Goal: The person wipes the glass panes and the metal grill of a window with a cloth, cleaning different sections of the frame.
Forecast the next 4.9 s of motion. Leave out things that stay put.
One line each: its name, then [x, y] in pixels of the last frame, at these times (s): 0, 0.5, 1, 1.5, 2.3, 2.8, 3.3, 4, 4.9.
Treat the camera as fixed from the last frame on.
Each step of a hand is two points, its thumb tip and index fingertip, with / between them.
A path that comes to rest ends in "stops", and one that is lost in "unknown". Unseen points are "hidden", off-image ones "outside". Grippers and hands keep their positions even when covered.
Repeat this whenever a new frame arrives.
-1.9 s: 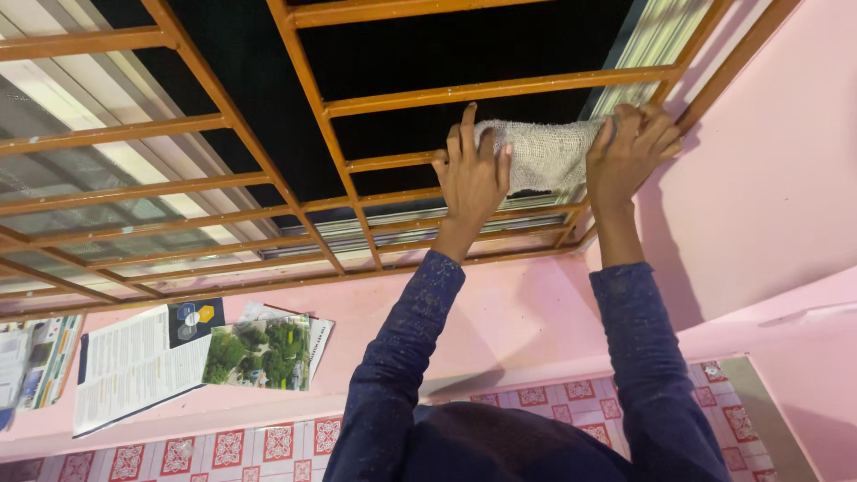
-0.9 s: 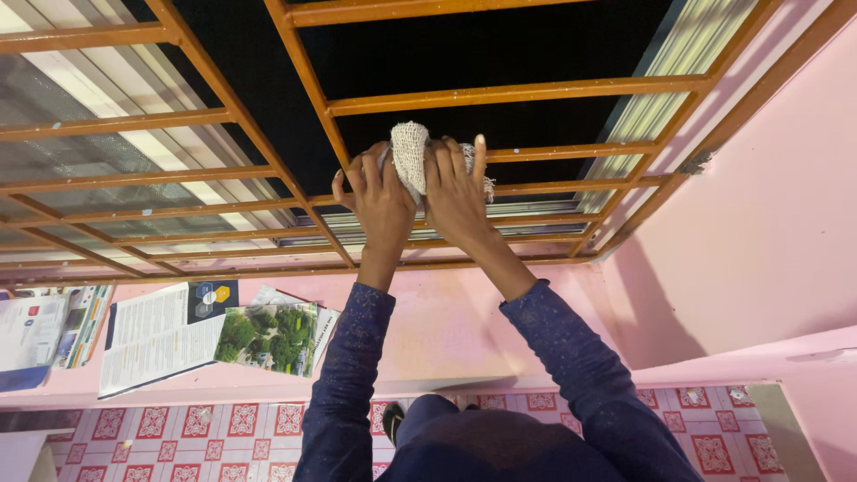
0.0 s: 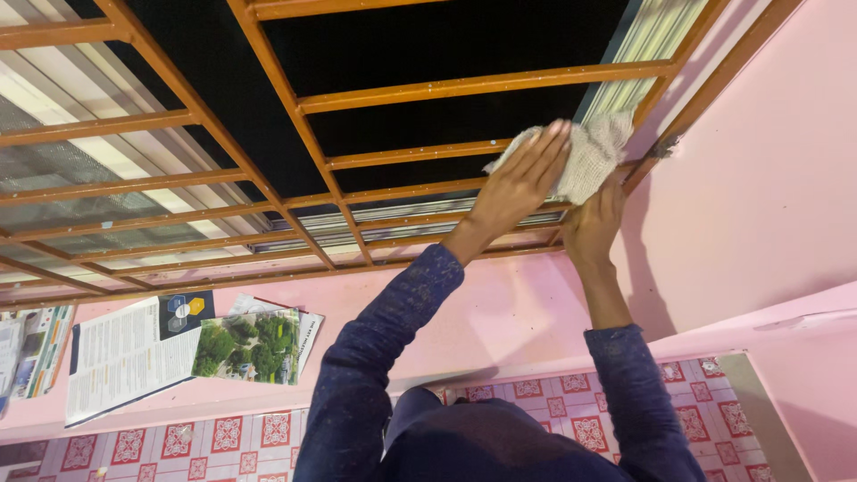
off-white woven cloth: [578, 158] [402, 192] [445, 189] [560, 174] [392, 206] [452, 222] [531, 210] [419, 226] [494, 213]
left hand: [539, 173]/[562, 142] [369, 199]/[365, 169] [440, 204]/[422, 170] [546, 182]/[544, 154] [365, 234]/[365, 216] [445, 234]/[432, 205] [513, 234]/[514, 196] [417, 246]/[395, 217] [459, 225]/[460, 204]
right hand: [581, 204]/[589, 169] [416, 221]/[419, 174] [457, 214]/[464, 178] [570, 189]/[578, 162] [410, 247]/[392, 216] [474, 247]/[470, 212] [526, 233]/[554, 195] [420, 243]/[427, 219] [497, 231]/[516, 203]

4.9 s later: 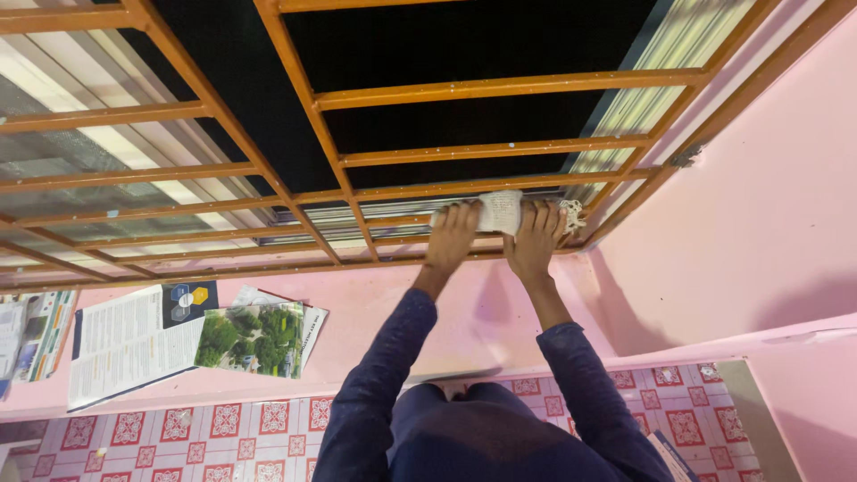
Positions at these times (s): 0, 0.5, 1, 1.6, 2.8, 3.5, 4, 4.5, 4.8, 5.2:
off-white woven cloth: [503, 213] [435, 224] [524, 216] [485, 217] [524, 237] [434, 246] [521, 235] [429, 245] [412, 248] [336, 289]
left hand: [467, 223]/[469, 203] [422, 248]/[423, 209] [511, 232]/[525, 200] [451, 226]/[481, 204] [506, 244]/[515, 218] [413, 265]/[417, 234] [505, 249]/[514, 217] [415, 253]/[420, 231] [386, 275]/[400, 248] [319, 312]/[332, 274]
right hand: [506, 231]/[526, 204] [439, 239]/[439, 205] [532, 228]/[536, 204] [507, 228]/[491, 202] [544, 239]/[541, 220] [450, 251]/[443, 226] [533, 242]/[535, 219] [430, 263]/[431, 224] [429, 270]/[414, 239] [345, 309]/[350, 271]

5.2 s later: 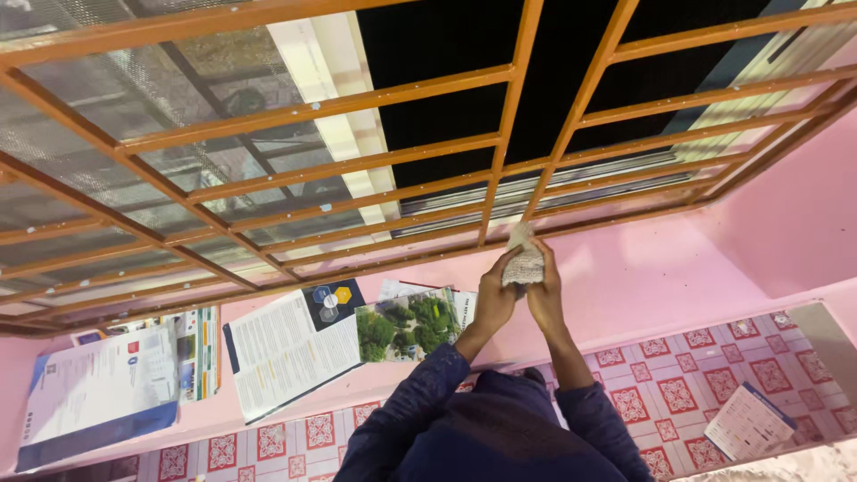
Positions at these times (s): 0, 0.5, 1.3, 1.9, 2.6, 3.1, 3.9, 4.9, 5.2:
off-white woven cloth: [524, 260] [538, 181] [478, 208] [494, 240] [491, 216] [367, 163] [341, 173] [294, 189] [270, 210]
left hand: [513, 284]/[523, 245] [504, 213]/[515, 178] [463, 243]/[465, 213] [492, 274]/[499, 245] [480, 249]/[491, 217] [324, 194]/[336, 168] [319, 197]/[306, 160] [261, 203]/[250, 166] [254, 242]/[248, 214]
right hand: [531, 279]/[532, 241] [496, 202]/[522, 163] [470, 231]/[477, 202] [504, 241]/[490, 229] [495, 216]/[504, 188] [394, 211]/[366, 162] [346, 186]/[334, 159] [312, 218]/[285, 171] [289, 261]/[257, 215]

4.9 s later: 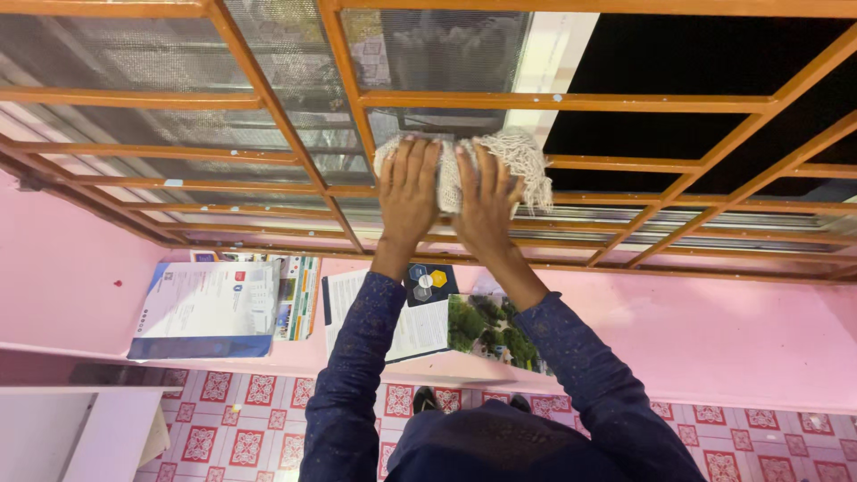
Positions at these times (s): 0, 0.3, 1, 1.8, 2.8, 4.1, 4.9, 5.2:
off-white woven cloth: [462, 170] [422, 183] [611, 199] [430, 222] [583, 230] [563, 250] [441, 263] [506, 270]
left hand: [428, 176]/[435, 139] [394, 210]/[401, 182] [581, 238]/[593, 185] [420, 264]/[410, 219] [551, 235]/[569, 209] [540, 262]/[561, 236] [430, 281]/[432, 251] [488, 282]/[493, 262]
right hand: [462, 201]/[462, 151] [423, 236]/[416, 186] [597, 238]/[611, 189] [425, 262]/[421, 217] [559, 259]/[588, 216] [566, 255]/[575, 226] [452, 277]/[447, 245] [523, 281]/[521, 252]

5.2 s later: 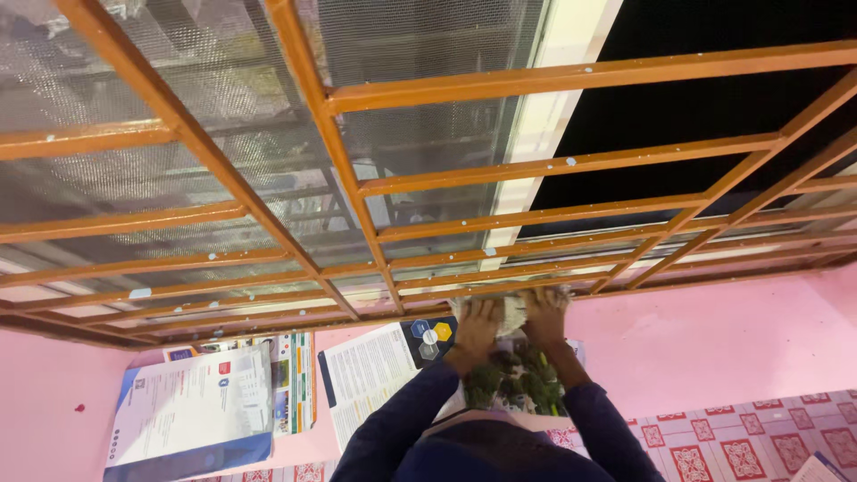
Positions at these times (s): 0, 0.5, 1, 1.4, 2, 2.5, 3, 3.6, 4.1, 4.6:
off-white woven cloth: [510, 311] [498, 311] [440, 368] [377, 341] [315, 276] [301, 273] [79, 280] [196, 266] [226, 267] [74, 280]
left hand: [494, 327]/[496, 305] [484, 332]/[487, 299] [431, 381]/[426, 354] [363, 365]/[349, 331] [325, 314]/[320, 279] [281, 301]/[268, 264] [110, 340]/[100, 323] [228, 317]/[190, 272] [235, 319]/[232, 294] [114, 314]/[71, 292]
right hand: [529, 318]/[522, 290] [512, 321]/[513, 286] [446, 367]/[427, 342] [408, 348]/[385, 316] [337, 298]/[336, 263] [257, 304]/[283, 265] [66, 348]/[22, 286] [208, 302]/[149, 263] [226, 306]/[187, 251] [92, 327]/[9, 303]

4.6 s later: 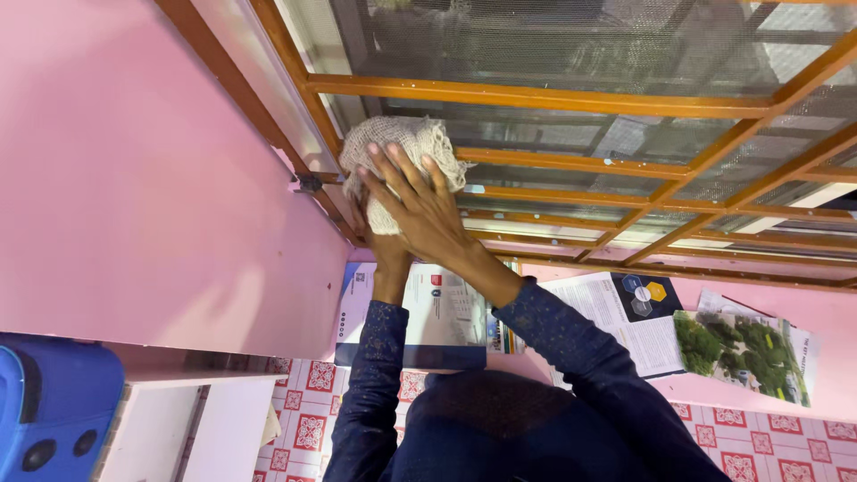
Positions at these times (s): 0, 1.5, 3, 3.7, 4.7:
off-white woven cloth: [399, 163] [419, 218] [413, 241] [556, 258] [417, 252]
left hand: [415, 204]/[387, 175] [403, 240]/[401, 208] [411, 261]/[401, 233] [522, 291]/[548, 258] [407, 266]/[400, 238]
right hand: [400, 212]/[365, 173] [438, 265]/[427, 214] [427, 267]/[410, 228] [559, 296]/[561, 258] [423, 265]/[414, 245]

